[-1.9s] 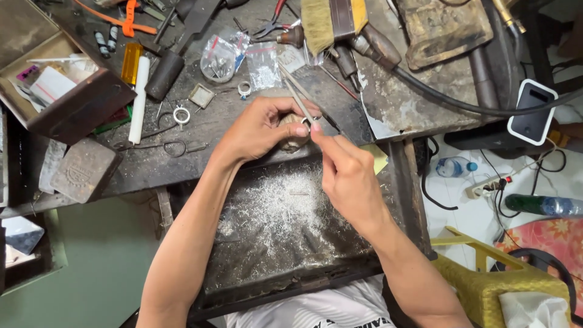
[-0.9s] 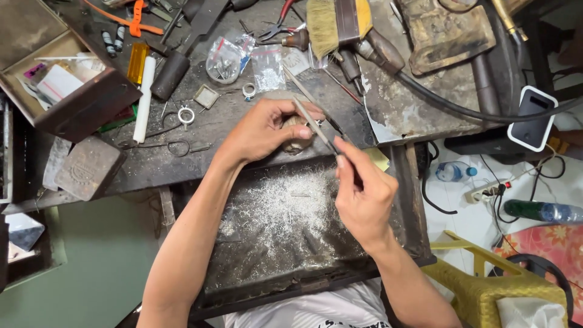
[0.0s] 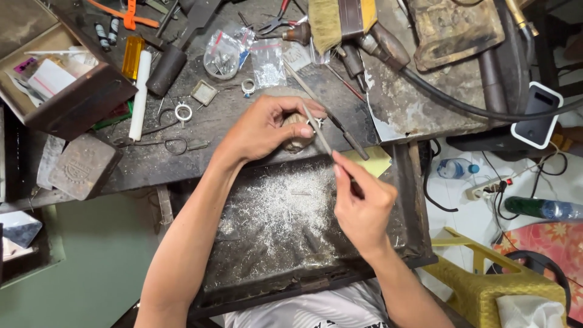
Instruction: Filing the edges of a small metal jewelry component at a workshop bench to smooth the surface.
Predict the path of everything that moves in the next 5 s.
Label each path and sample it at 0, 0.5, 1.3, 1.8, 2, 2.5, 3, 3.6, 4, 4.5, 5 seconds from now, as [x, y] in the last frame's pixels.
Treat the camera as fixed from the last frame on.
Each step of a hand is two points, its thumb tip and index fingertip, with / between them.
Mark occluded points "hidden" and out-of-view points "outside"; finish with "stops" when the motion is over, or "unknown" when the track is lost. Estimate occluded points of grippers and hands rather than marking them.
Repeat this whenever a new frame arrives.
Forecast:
slim metal hand file: [322, 138] [310, 116] [309, 110] [321, 138] [309, 110] [322, 137] [313, 117] [321, 136] [321, 130] [311, 109] [322, 138]
right hand: [340, 167]/[331, 155] [331, 144]/[320, 136] [327, 138]/[318, 129] [340, 167]/[329, 159] [330, 138]/[318, 133] [340, 165]/[329, 157] [333, 144]/[322, 136] [339, 164]/[328, 158] [337, 156]/[327, 148] [331, 137]/[321, 129] [339, 167]/[331, 159]

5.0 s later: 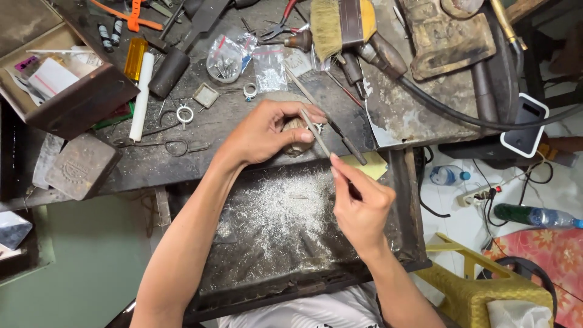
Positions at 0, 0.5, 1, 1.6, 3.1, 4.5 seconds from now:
slim metal hand file: [321, 142] [313, 120] [315, 122] [314, 121] [309, 118] [319, 127]
right hand: [337, 171]/[329, 163] [332, 149]/[324, 142] [332, 151]/[322, 142] [330, 148]/[321, 140] [326, 145]/[315, 139] [333, 153]/[324, 146]

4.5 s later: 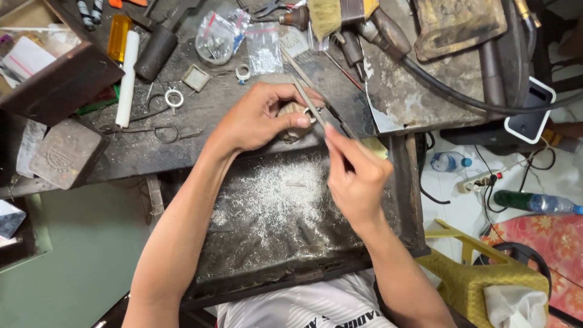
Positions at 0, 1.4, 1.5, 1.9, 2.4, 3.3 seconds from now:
slim metal hand file: [315, 112] [315, 111] [309, 101] [313, 108] [320, 121] [312, 124]
left hand: [312, 121]/[316, 109] [314, 123]/[315, 111] [315, 122]/[317, 111] [312, 123]/[316, 111] [313, 124]/[316, 110] [316, 130]/[294, 120]
right hand: [330, 139]/[321, 132] [331, 137]/[321, 129] [328, 131]/[317, 123] [331, 139]/[320, 132] [337, 148]/[324, 141] [330, 155]/[319, 135]

